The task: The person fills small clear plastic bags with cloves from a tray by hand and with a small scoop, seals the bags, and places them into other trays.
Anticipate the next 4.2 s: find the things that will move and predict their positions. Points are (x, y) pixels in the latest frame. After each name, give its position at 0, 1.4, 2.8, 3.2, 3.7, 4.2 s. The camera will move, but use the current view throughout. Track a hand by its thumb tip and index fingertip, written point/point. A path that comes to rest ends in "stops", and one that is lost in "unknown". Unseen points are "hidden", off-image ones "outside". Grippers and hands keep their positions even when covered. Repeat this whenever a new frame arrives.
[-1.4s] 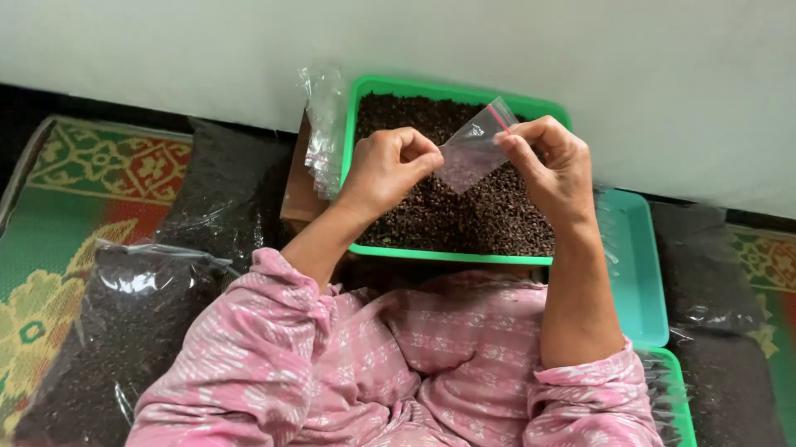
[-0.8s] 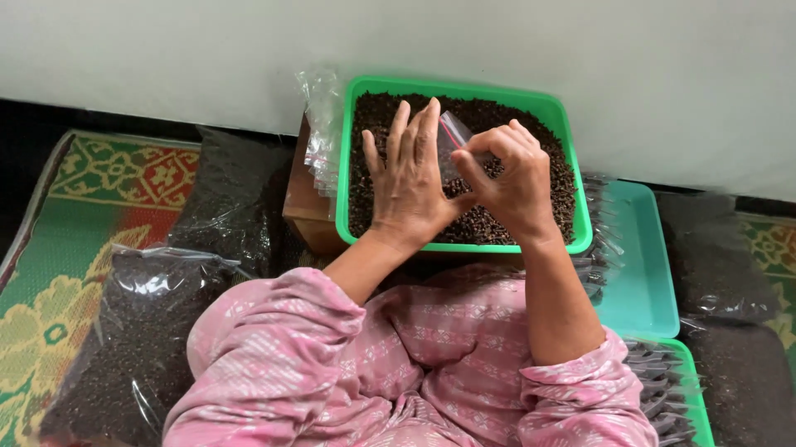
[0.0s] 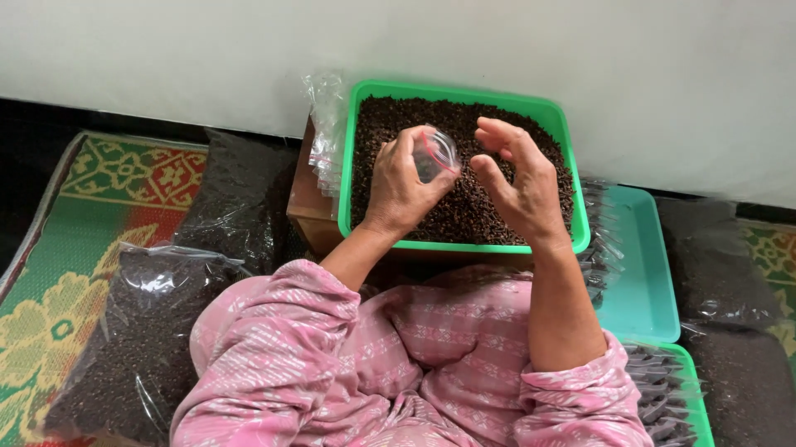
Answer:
small clear zip bag with red seal: (437, 154) (422, 165) (437, 154) (445, 158) (457, 148) (465, 142)
left hand: (456, 167)/(432, 132) (444, 179)/(425, 145) (457, 166)/(442, 136) (455, 166)/(444, 142) (466, 153)/(453, 132) (476, 159)/(460, 133)
right hand: (470, 158)/(479, 118) (466, 169)/(455, 141) (475, 224)/(478, 161) (472, 185)/(465, 165) (474, 137)/(461, 117) (481, 131)/(478, 109)

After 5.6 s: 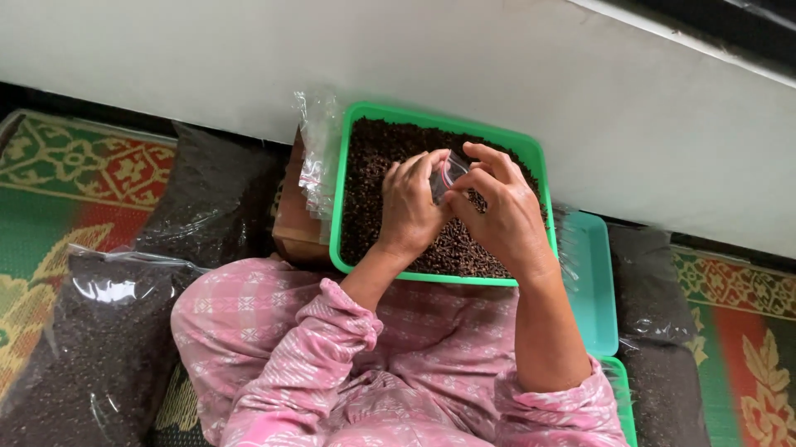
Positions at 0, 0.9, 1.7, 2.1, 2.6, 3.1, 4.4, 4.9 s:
right hand: (450, 194)/(458, 189) (467, 220)/(463, 201) (473, 181)/(463, 159) (491, 231)/(492, 187) (463, 228)/(460, 210) (467, 175)/(458, 152) (487, 178)/(486, 158) (487, 173)/(479, 145)

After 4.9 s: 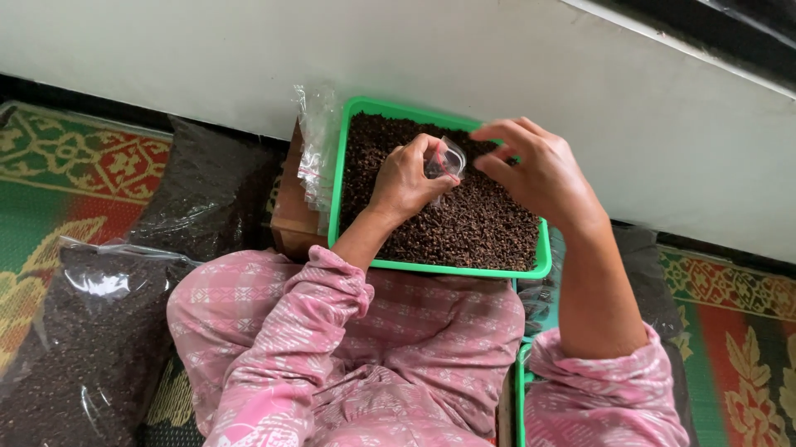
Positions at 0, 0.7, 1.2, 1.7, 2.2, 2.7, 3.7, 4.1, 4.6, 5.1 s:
small clear zip bag with red seal: (444, 160) (443, 161) (453, 163) (447, 164) (446, 164) (450, 167) (470, 174) (477, 179) (473, 184) (473, 172)
left hand: (456, 182)/(445, 154) (451, 180)/(443, 151) (456, 183)/(451, 155) (452, 184)/(447, 153) (456, 184)/(444, 152) (457, 187)/(448, 157) (477, 206)/(468, 191) (478, 209)/(481, 186) (475, 212)/(484, 181) (485, 197)/(481, 174)
right hand: (481, 163)/(474, 136) (450, 232)/(451, 188) (482, 160)/(478, 141) (463, 188)/(467, 161) (461, 225)/(458, 202) (462, 163)/(454, 141) (507, 174)/(504, 175) (506, 192)/(507, 184) (492, 203)/(487, 184) (507, 175)/(506, 161)

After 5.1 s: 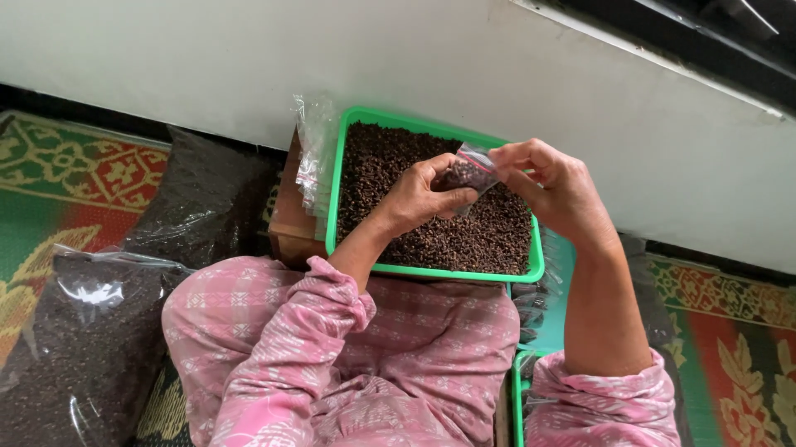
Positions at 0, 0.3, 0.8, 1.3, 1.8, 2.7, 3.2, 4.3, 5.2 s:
small clear zip bag with red seal: (468, 173) (459, 185) (444, 183) (455, 165) (462, 168) (480, 210) (593, 277) hidden hidden
left hand: (479, 196)/(475, 175) (472, 205)/(468, 190) (437, 194)/(425, 181) (458, 176)/(453, 160) (470, 184)/(470, 165) (492, 199)/(487, 197) (463, 235)/(465, 226) (455, 238)/(455, 227) (303, 187)/(304, 182)
right hand: (500, 175)/(499, 161) (481, 189)/(482, 181) (495, 194)/(493, 176) (490, 190)/(491, 164) (502, 186)/(506, 157) (493, 208)/(496, 198) (613, 281)/(610, 282) (538, 316)/(553, 298) (516, 299)/(513, 285)

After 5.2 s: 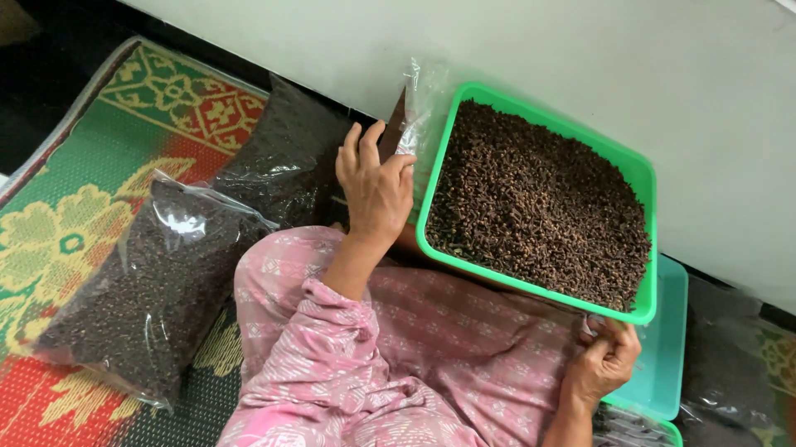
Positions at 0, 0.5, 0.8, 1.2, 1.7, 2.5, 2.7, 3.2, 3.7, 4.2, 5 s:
small clear zip bag with red seal: hidden hidden hidden hidden (414, 198) (462, 229) (533, 268) (587, 233) (588, 232) (574, 236) (571, 232)
left hand: (409, 168)/(411, 163) (375, 175)/(396, 181) (387, 204)/(383, 206) (416, 217)/(397, 212) (405, 215)/(406, 222) (429, 232)/(422, 243) (535, 256)/(527, 254) (585, 233)/(582, 215) (587, 246)/(566, 236) (571, 246)/(552, 239) (547, 225)/(545, 233)
right hand: (608, 339)/(609, 323) (607, 338)/(602, 324) (604, 335)/(598, 323) (603, 333)/(595, 319) (603, 332)/(595, 317) (698, 342)/(710, 331) (631, 299)/(663, 253) (613, 233)/(661, 196) (620, 242)/(660, 212) (585, 263)/(586, 244) (611, 251)/(610, 222)

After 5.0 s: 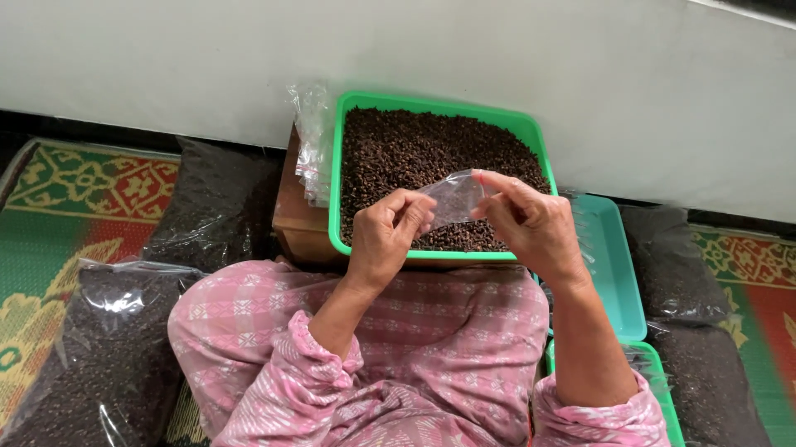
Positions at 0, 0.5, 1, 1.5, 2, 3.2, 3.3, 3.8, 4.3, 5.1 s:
small clear zip bag with red seal: (450, 200) (455, 208) (446, 203) (455, 194) (440, 199) (505, 255) (502, 254) (475, 251) (472, 247) (438, 175)
left hand: (429, 200)/(433, 208) (432, 194)/(431, 203) (418, 179)/(425, 192) (483, 236)/(431, 150) (470, 218)/(444, 161) (536, 274)/(494, 210) (533, 272)/(487, 210) (519, 250)/(462, 219) (519, 245)/(454, 205) (477, 185)/(433, 139)
right hand: (488, 206)/(476, 181) (487, 201)/(483, 201) (474, 209)/(468, 203) (466, 207)/(460, 191) (474, 201)/(475, 163) (463, 227)/(465, 190) (462, 226)/(464, 188) (460, 224)/(458, 186) (462, 224)/(465, 202) (467, 224)/(459, 187)

